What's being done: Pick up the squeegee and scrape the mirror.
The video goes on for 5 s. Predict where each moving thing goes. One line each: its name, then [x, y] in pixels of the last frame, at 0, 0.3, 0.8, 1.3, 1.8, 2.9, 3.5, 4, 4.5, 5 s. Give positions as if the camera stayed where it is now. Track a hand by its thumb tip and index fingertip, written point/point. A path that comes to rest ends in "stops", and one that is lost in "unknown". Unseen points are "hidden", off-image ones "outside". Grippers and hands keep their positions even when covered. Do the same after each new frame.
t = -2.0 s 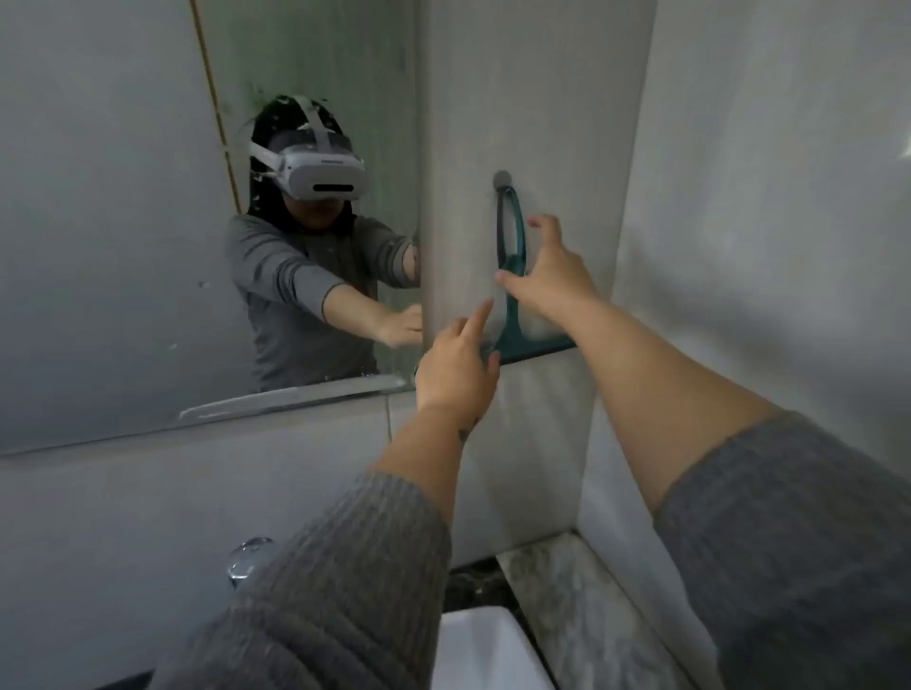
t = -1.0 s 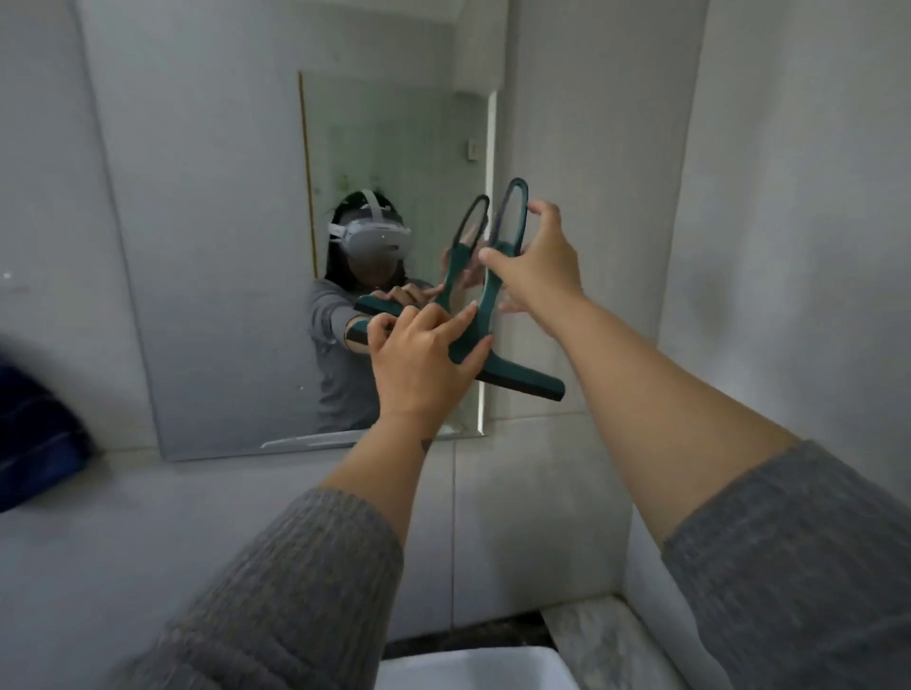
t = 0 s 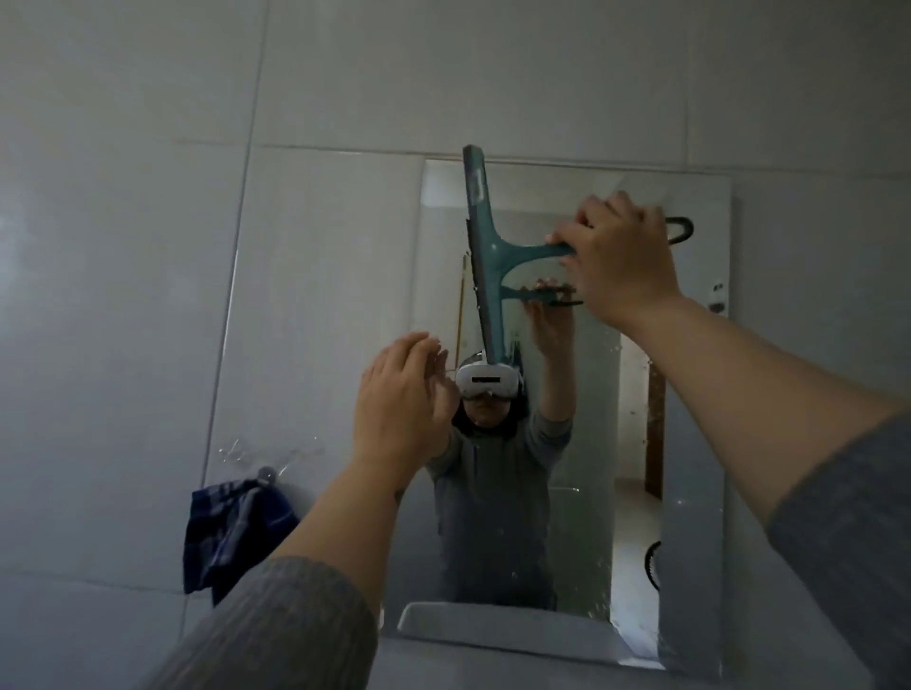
teal squeegee: [527, 253] [485, 176] [489, 183] [660, 198] [707, 266] [490, 324] [646, 347] [704, 384] [653, 426] [546, 451]
left hand: [446, 372]/[436, 342] [470, 374]/[433, 316] [485, 396]/[429, 324] [486, 401]/[430, 326] [485, 407]/[431, 330] [471, 391]/[410, 322] [479, 439]/[473, 343] [479, 441]/[470, 345] [477, 441]/[470, 346] [458, 376]/[450, 332]
right hand: [569, 255]/[565, 237] [506, 171]/[501, 159] [509, 176]/[500, 162] [685, 200]/[670, 190] [701, 272]/[701, 268] [494, 330]/[499, 309] [658, 360]/[650, 339] [703, 396]/[707, 381] [646, 432]/[655, 423] [537, 465]/[547, 453]

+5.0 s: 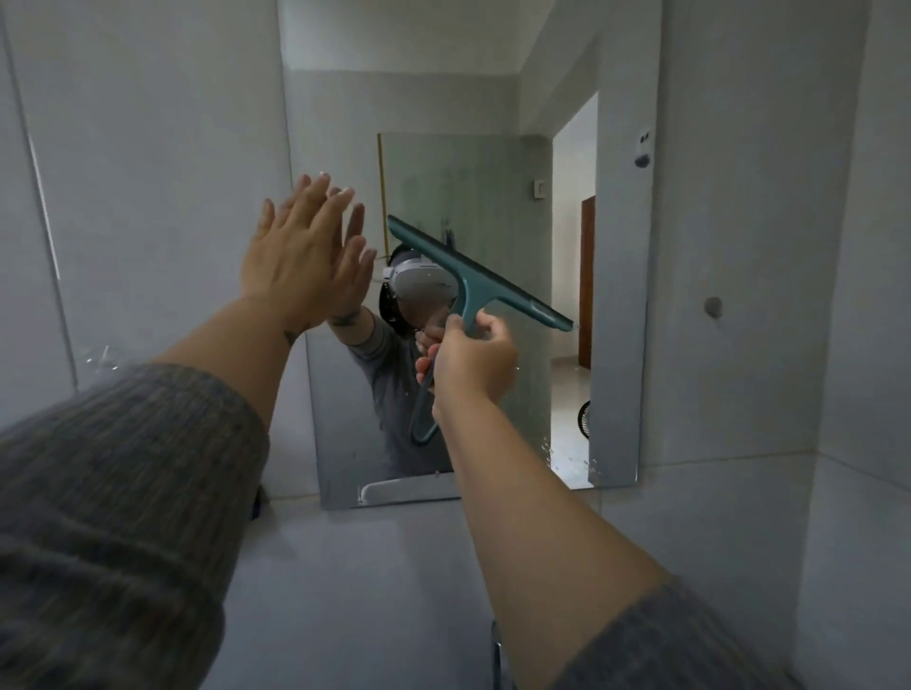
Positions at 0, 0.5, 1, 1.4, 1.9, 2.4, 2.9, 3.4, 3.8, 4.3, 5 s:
teal squeegee: [470, 309] [397, 341] [483, 347] [584, 335] [584, 392] [473, 441] [429, 467] [549, 459] [593, 485] [590, 511] [607, 559]
left hand: [360, 234]/[344, 181] [368, 268]/[352, 216] [384, 347]/[387, 275] [374, 351]/[383, 279] [379, 355]/[383, 275] [387, 352]/[383, 279] [383, 414]/[376, 345] [441, 446]/[435, 372] [458, 452]/[452, 377] [460, 455]/[452, 377] [547, 530]/[566, 483]
right hand: [462, 325]/[472, 312] [393, 358]/[398, 337] [501, 352]/[479, 331] [589, 347]/[585, 326] [577, 408]/[583, 395] [465, 457]/[471, 446] [438, 485]/[437, 460] [555, 474]/[550, 445] [593, 504]/[594, 492] [589, 528]/[593, 515] [622, 581]/[632, 575]

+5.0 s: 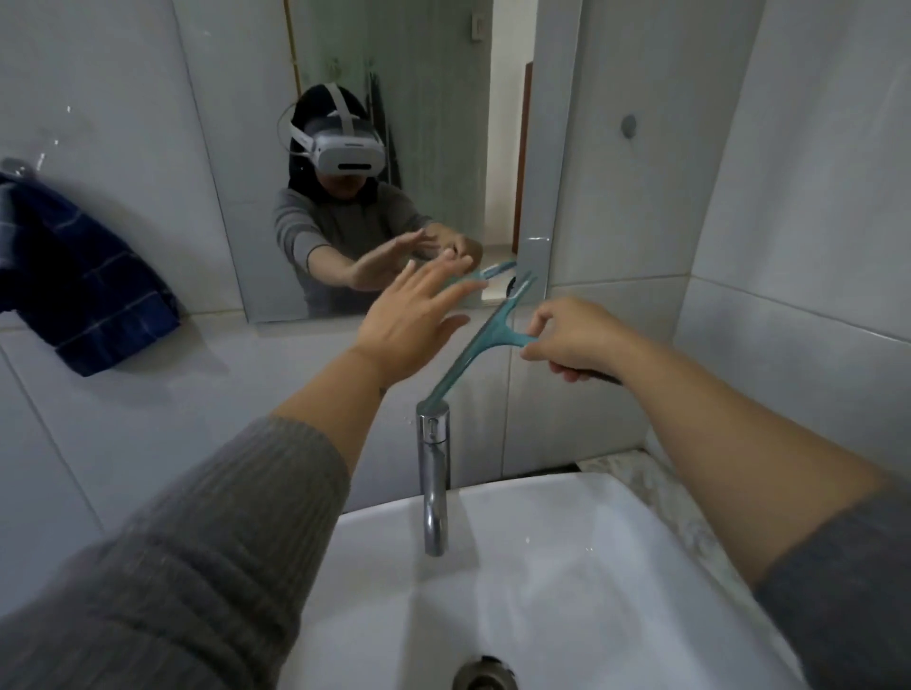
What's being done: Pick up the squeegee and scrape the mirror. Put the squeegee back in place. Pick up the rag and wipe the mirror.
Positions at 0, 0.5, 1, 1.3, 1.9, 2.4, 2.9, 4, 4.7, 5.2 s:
teal squeegee: [512, 339] [563, 291] [621, 243] [624, 229] [607, 246] stops
dark blue plaid rag: [74, 273] [74, 273] [74, 273] [74, 273] [74, 273] [74, 273] [12, 251] outside outside outside
left hand: [463, 317]/[481, 278] [498, 322]/[546, 274] [590, 311]/[603, 253] [616, 299]/[608, 249] [625, 289]/[610, 250] [414, 283]/[413, 284] [78, 235]/[74, 209] [4, 63]/outside outside outside
right hand: [522, 351]/[531, 345] [566, 289]/[598, 262] [629, 168]/[657, 125] [611, 163]/[638, 127] [605, 172]/[636, 127] [464, 247]/[452, 241] [151, 237]/[150, 216] outside outside outside

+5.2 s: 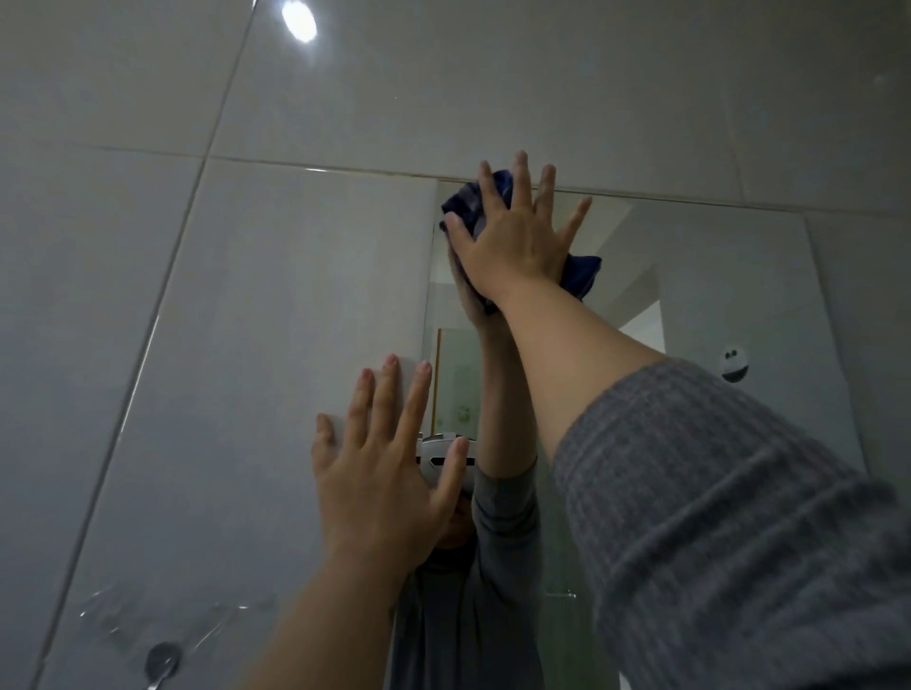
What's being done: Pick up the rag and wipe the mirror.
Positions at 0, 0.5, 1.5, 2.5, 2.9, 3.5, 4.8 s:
dark blue plaid rag: [512, 245] [716, 282] [575, 350] [827, 501] [884, 619] [612, 567] outside
left hand: [463, 443]/[422, 364] [467, 441]/[422, 362] [458, 507]/[417, 411] [466, 625]/[411, 503] [468, 627]/[414, 504] [420, 658]/[381, 533] outside/[507, 641]
right hand: [447, 211]/[486, 157] [657, 233]/[688, 193] [495, 309]/[528, 258] [731, 435]/[761, 383] [786, 524]/[831, 481] [512, 496]/[550, 425] outside/[856, 633]

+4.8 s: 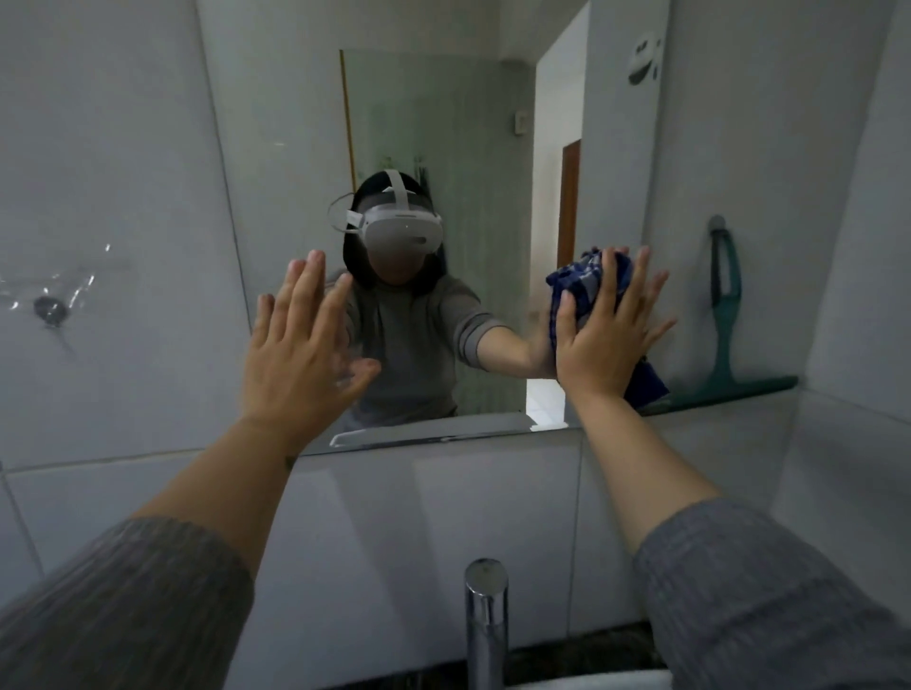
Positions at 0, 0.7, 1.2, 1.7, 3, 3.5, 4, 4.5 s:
dark blue plaid rag: [604, 327] [449, 360] [336, 400] [473, 422] [567, 386] [321, 376] [59, 372] [60, 381]
left hand: [373, 365]/[338, 275] [320, 365]/[294, 288] [216, 396]/[175, 324] [346, 437]/[333, 362] [550, 378]/[519, 338] [183, 337]/[220, 298] outside outside/[1, 334]
right hand: [568, 287]/[608, 251] [388, 334]/[417, 277] [258, 425]/[238, 354] [413, 449]/[398, 378] [520, 383]/[542, 312] [323, 317]/[262, 261] [26, 290]/[51, 293] [26, 293]/[43, 293]

